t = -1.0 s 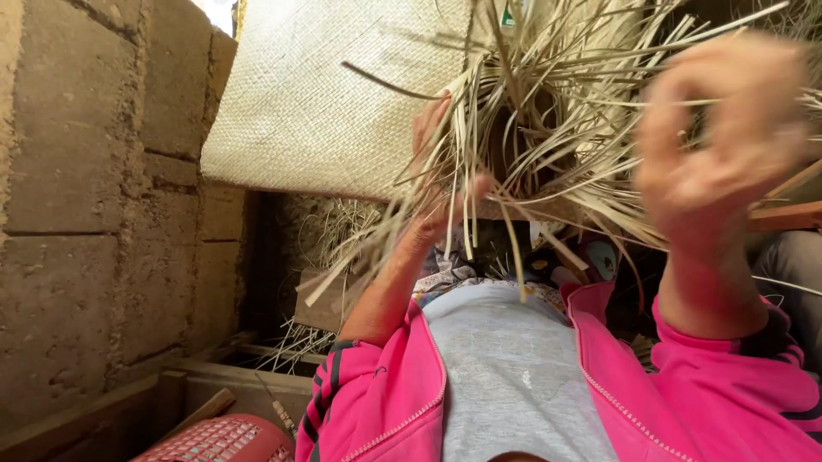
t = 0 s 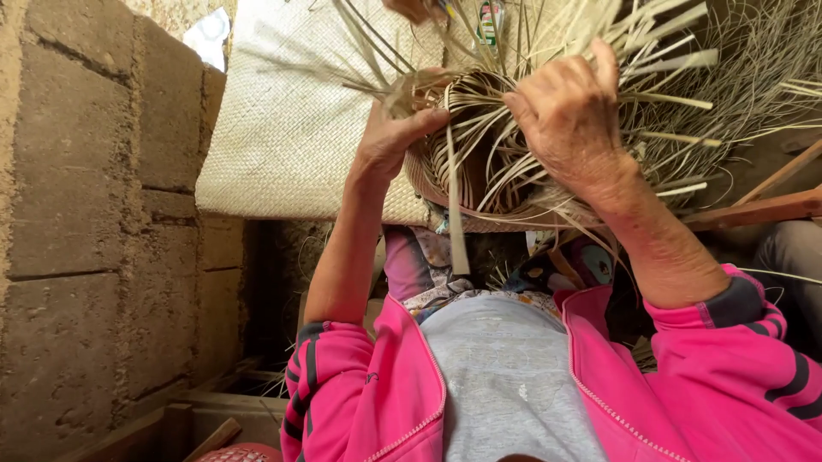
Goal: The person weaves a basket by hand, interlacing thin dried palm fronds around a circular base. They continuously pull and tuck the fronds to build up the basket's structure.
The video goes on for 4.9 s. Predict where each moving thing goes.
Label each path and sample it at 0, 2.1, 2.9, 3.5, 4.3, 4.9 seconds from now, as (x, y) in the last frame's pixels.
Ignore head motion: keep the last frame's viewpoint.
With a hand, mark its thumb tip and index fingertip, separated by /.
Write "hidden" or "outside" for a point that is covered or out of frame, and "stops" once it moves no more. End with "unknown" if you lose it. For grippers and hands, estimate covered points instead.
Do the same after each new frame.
partly woven palm basket: (478, 141) (462, 139) (446, 140) (455, 138) (466, 144) (469, 145)
left hand: (442, 112)/(442, 76) (342, 160)/(339, 153) (417, 227)/(428, 208) (470, 230)/(473, 212) (474, 215)/(481, 206) (490, 223)/(492, 204)
right hand: (502, 90)/(525, 99) (619, 227)/(595, 201) (463, 202)/(449, 190) (480, 203)/(470, 195) (530, 204)/(526, 206) (697, 269)/(656, 265)

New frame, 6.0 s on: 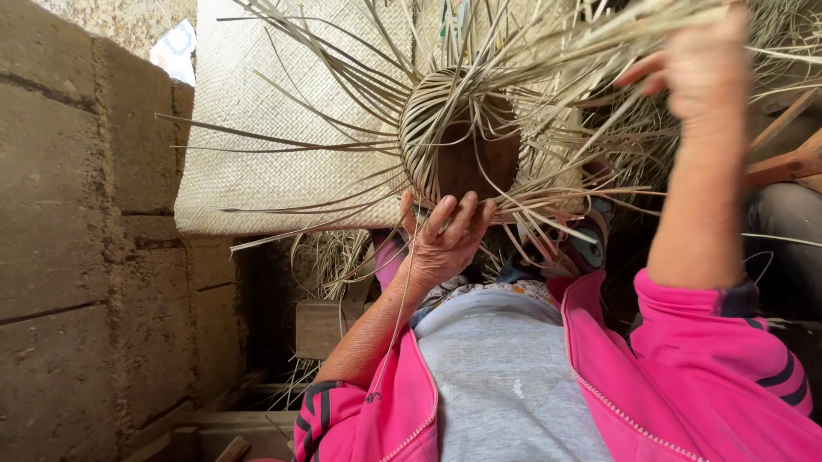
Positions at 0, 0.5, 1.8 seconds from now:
left hand: (480, 219)/(494, 204) (480, 223)/(498, 204) (496, 259)/(501, 238)
right hand: outside (529, 183)/(508, 175) (445, 134)/(423, 110)

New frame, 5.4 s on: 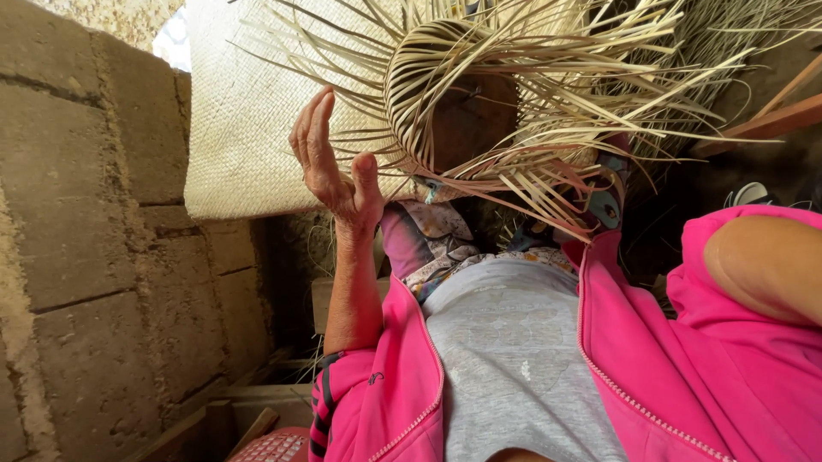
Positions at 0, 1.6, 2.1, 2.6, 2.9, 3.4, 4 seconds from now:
partly woven palm basket: (452, 103) (452, 103) (452, 103) (443, 124) (444, 123) (442, 119) (435, 130)
left hand: (372, 165)/(328, 96) outside/(271, 405) (407, 195)/(352, 161) (371, 131)/(363, 111) (371, 137)/(358, 113) (366, 128)/(368, 87) (452, 41)/(455, 68)

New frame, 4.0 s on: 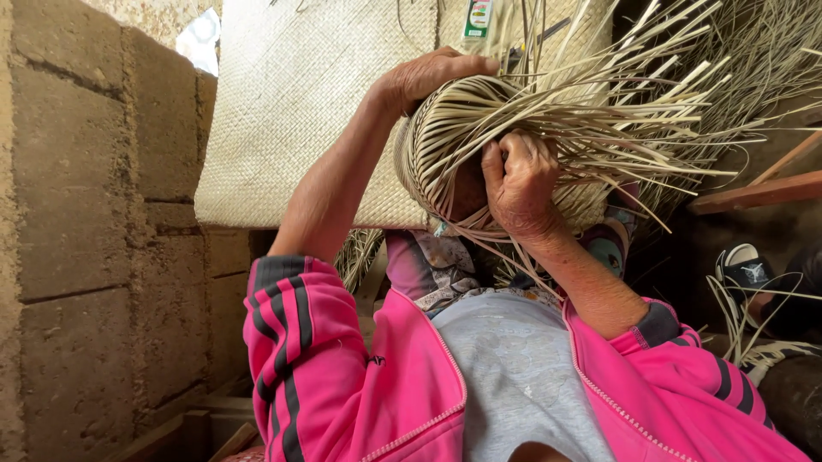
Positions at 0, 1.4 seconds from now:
partly woven palm basket: (465, 151) (452, 168)
right hand: (493, 143)/(504, 160) (479, 130)/(511, 162)

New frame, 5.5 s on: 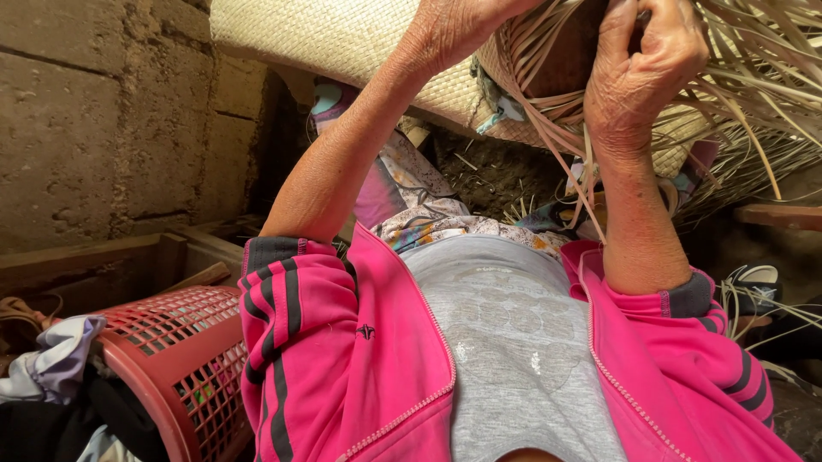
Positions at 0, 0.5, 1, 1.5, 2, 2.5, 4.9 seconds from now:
partly woven palm basket: (559, 45) (570, 52) (570, 51) (570, 24) (611, 7) (594, 30) (576, 56)
bundle of dried palm strips: hidden hidden hidden hidden hidden (122, 86) (474, 45)
right hand: outside/(632, 45) (653, 2)/(647, 55) outside/(644, 42) outside/(646, 26) outside/(661, 51) (645, 1)/(645, 57) (648, 12)/(664, 27)

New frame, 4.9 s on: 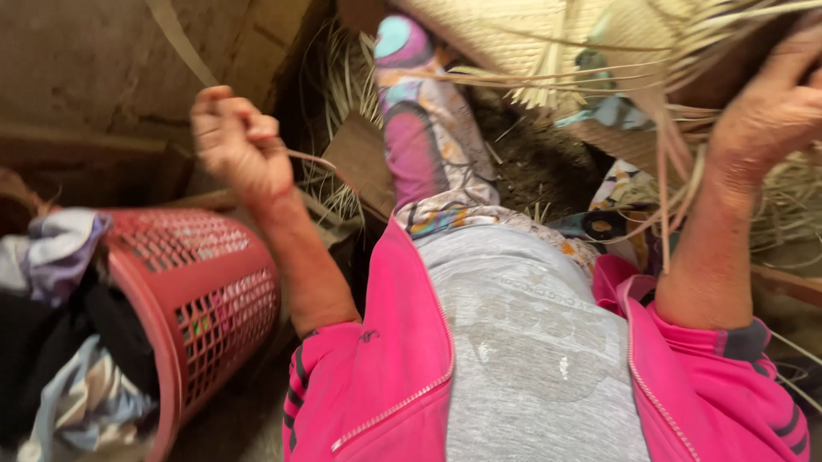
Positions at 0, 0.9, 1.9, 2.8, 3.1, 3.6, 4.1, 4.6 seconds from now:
partly woven palm basket: (719, 58) outside outside outside outside outside outside outside
single long palm strip: (225, 103) (786, 185) (792, 249) hidden hidden hidden hidden hidden
thin palm sliver: hidden hidden (408, 133) outside outside (422, 42) outside outside
left hand: (225, 96)/(216, 89) (612, 168)/(625, 169) (326, 33)/(325, 46) outside/(477, 5) outside (426, 52)/(409, 27) (702, 196)/(693, 105) outside
right hand: (812, 31)/(811, 53) (638, 189)/(636, 187) outside outside outside outside outside outside

